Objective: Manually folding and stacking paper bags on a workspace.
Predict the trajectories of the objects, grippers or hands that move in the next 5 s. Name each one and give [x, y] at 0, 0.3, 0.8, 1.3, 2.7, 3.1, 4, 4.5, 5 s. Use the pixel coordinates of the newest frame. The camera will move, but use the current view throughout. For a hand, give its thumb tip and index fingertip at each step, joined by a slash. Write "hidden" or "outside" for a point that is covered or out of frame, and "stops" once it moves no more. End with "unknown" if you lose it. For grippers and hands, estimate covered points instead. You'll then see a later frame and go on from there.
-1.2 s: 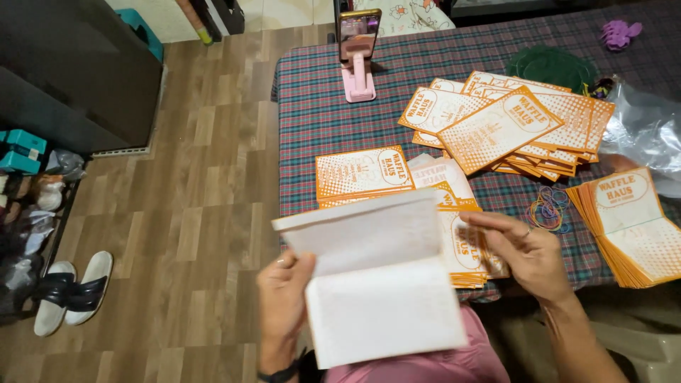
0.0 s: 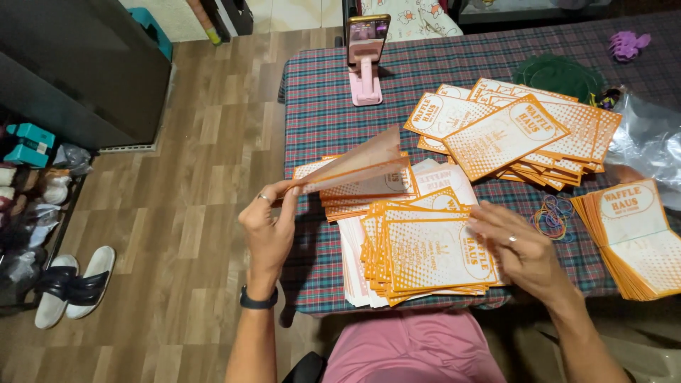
orange and white paper bag: [442, 252] [437, 271] [437, 271] [437, 271] hidden hidden hidden hidden hidden
orange and white paper bag: [351, 170] [394, 191] [424, 252] [433, 233] [293, 257] [418, 282] [308, 247] [453, 252] [438, 256]
left hand: [296, 191]/[295, 181] [321, 216]/[321, 213] [344, 247]/[347, 236] [336, 250]/[363, 239] [227, 259]/[230, 253] [348, 261]/[349, 262] [246, 257]/[248, 253] [347, 220]/[352, 211] [329, 196]/[331, 191]
right hand: [499, 244]/[471, 224] [459, 244]/[452, 230] [481, 251]/[487, 207] [482, 238]/[491, 219] [496, 258]/[472, 252] [472, 257]/[480, 246] [484, 256]/[473, 251] [523, 248]/[523, 219] [474, 246]/[465, 243]

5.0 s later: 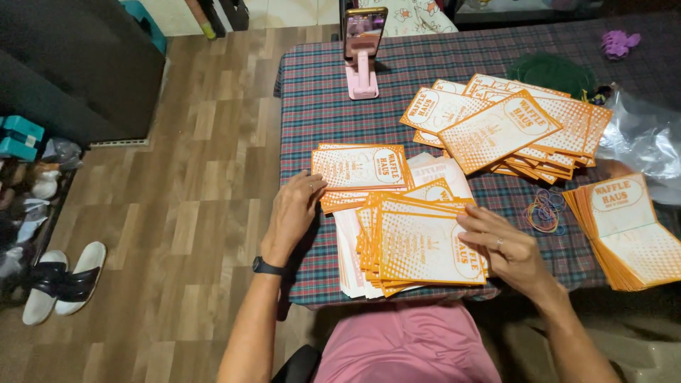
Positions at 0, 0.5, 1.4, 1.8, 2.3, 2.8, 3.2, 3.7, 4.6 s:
orange and white paper bag: [359, 168] [398, 194] [429, 254] [425, 252] [306, 247] [382, 280] [407, 274] [280, 239] [438, 250]
orange and white paper bag: hidden hidden hidden hidden [466, 247] [468, 268] hidden hidden hidden
left hand: [324, 189]/[327, 184] [320, 195]/[325, 185] [361, 244]/[365, 232] [359, 238]/[361, 234] [248, 240]/[250, 237] [317, 255]/[320, 250] [343, 255]/[345, 249] [220, 254]/[222, 250] [318, 192]/[324, 166]
right hand: [466, 238]/[458, 235] [488, 202]/[488, 167] [496, 225]/[492, 206] [484, 229]/[488, 216] [524, 240]/[525, 221] [473, 254]/[464, 226] [471, 250]/[471, 230] [489, 246]/[482, 236] [491, 255]/[470, 241]

